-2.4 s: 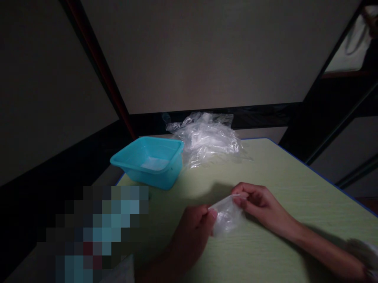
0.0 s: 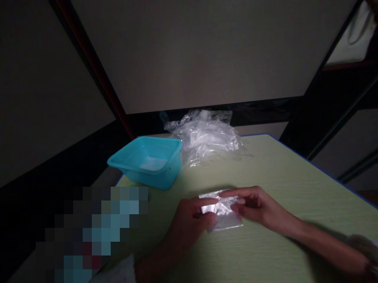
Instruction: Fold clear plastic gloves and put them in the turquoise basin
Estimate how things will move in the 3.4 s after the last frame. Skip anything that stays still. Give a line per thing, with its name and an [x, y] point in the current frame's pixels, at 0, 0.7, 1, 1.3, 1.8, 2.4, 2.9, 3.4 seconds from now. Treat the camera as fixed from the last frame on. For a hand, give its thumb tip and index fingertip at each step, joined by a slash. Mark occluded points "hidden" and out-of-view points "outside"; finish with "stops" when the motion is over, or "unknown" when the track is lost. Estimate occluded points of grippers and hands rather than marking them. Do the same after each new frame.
folded clear plastic glove: [223, 211] [220, 206] [222, 208] [225, 211] [227, 215] [225, 208] [225, 203] [225, 204]
left hand: [218, 216]/[221, 204] [215, 214]/[216, 192] [218, 220]/[220, 193] [221, 225]/[226, 195] [223, 229]/[226, 198] [224, 226]/[215, 186] [223, 222]/[209, 182] [221, 223]/[209, 182]
right hand: [231, 214]/[217, 199] [240, 185]/[223, 174] [238, 198]/[221, 191] [235, 206]/[223, 203] [225, 216]/[220, 211] [228, 215]/[214, 193] [229, 209]/[216, 176] [229, 207]/[215, 191]

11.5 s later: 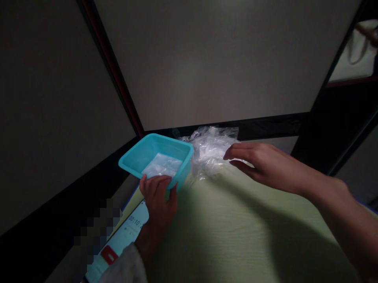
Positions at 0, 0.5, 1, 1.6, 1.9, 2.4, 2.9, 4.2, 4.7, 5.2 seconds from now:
folded clear plastic glove: [162, 167] [162, 172] [159, 176] stops
turquoise plastic basin: [158, 164] [160, 170] [159, 170] [159, 173] stops
clear plastic glove: hidden hidden [213, 166] [215, 165] [214, 163] [211, 165] [223, 194] [231, 228] [227, 235] [236, 244]
left hand: [174, 182]/[176, 184] [175, 179]/[174, 180] [174, 179]/[175, 179] [195, 196]/[202, 188] [205, 208]/[213, 198] [189, 194]/[191, 190] [196, 185]/[196, 183] [220, 226]/[219, 229] [217, 213]/[213, 216] [221, 219]/[219, 221]
right hand: [233, 161]/[224, 165] [233, 167]/[226, 168] [212, 185]/[212, 178] [203, 188]/[200, 173] [207, 174]/[205, 159] [218, 165]/[213, 149] [233, 234]/[217, 212] unknown

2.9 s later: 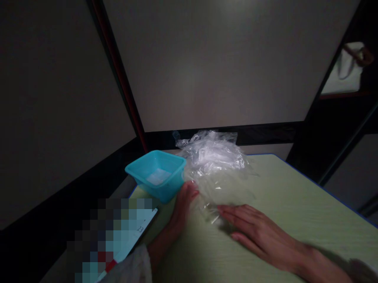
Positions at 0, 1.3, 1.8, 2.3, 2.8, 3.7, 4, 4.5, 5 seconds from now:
clear plastic glove: [221, 197] [229, 231] [225, 238] [233, 246] [239, 242] [242, 232] [241, 227] [227, 221] [226, 224]
left hand: [195, 187]/[195, 185] [217, 228]/[216, 232] [215, 215]/[211, 218] [220, 221]/[217, 224] [215, 207]/[209, 214] [204, 220]/[197, 197] [198, 205]/[190, 190] [193, 199]/[190, 185] [238, 279]/[245, 245]

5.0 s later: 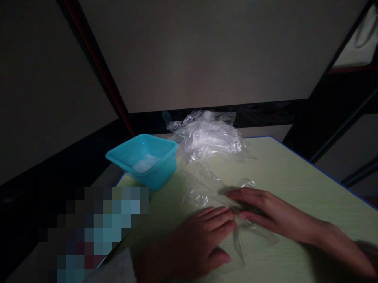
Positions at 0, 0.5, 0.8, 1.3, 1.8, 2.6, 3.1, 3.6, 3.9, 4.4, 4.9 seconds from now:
clear plastic glove: [223, 211] [225, 215] [226, 215] [230, 224] [220, 220] [220, 215] [223, 215] stops
left hand: [235, 265]/[243, 230] [226, 281]/[239, 239] outside/[238, 243] outside/[230, 258] outside/[262, 251] outside/[264, 252] outside/[264, 260] outside/[266, 267] stops
right hand: [239, 217]/[222, 199] [261, 259]/[228, 191] [271, 276]/[229, 195] [263, 245]/[233, 201] [232, 235]/[211, 212] [224, 180]/[213, 174] [225, 182]/[223, 183] [227, 184]/[228, 186] [226, 183]/[227, 185] [226, 181]/[225, 182] [226, 185]/[230, 187]

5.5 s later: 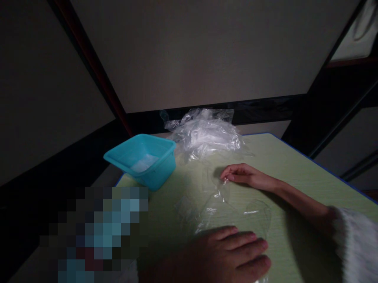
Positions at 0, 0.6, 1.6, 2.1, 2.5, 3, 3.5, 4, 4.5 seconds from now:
clear plastic glove: [223, 214] [224, 213] [222, 217] [224, 217] [224, 219] [229, 225] [234, 224] [235, 235] [236, 231]
left hand: outside/[265, 263] outside/[265, 263] outside/[269, 270] outside/[270, 276] outside/[274, 272] [246, 281]/[241, 223] [232, 274]/[236, 231] [238, 263]/[240, 236] [240, 272]/[242, 225]
right hand: [226, 178]/[223, 180] [228, 175]/[233, 177] [216, 203]/[202, 198] [210, 204]/[200, 181] [214, 195]/[206, 175] [226, 191]/[220, 170] [247, 198]/[241, 178] [227, 204]/[217, 181] [229, 199]/[224, 175]

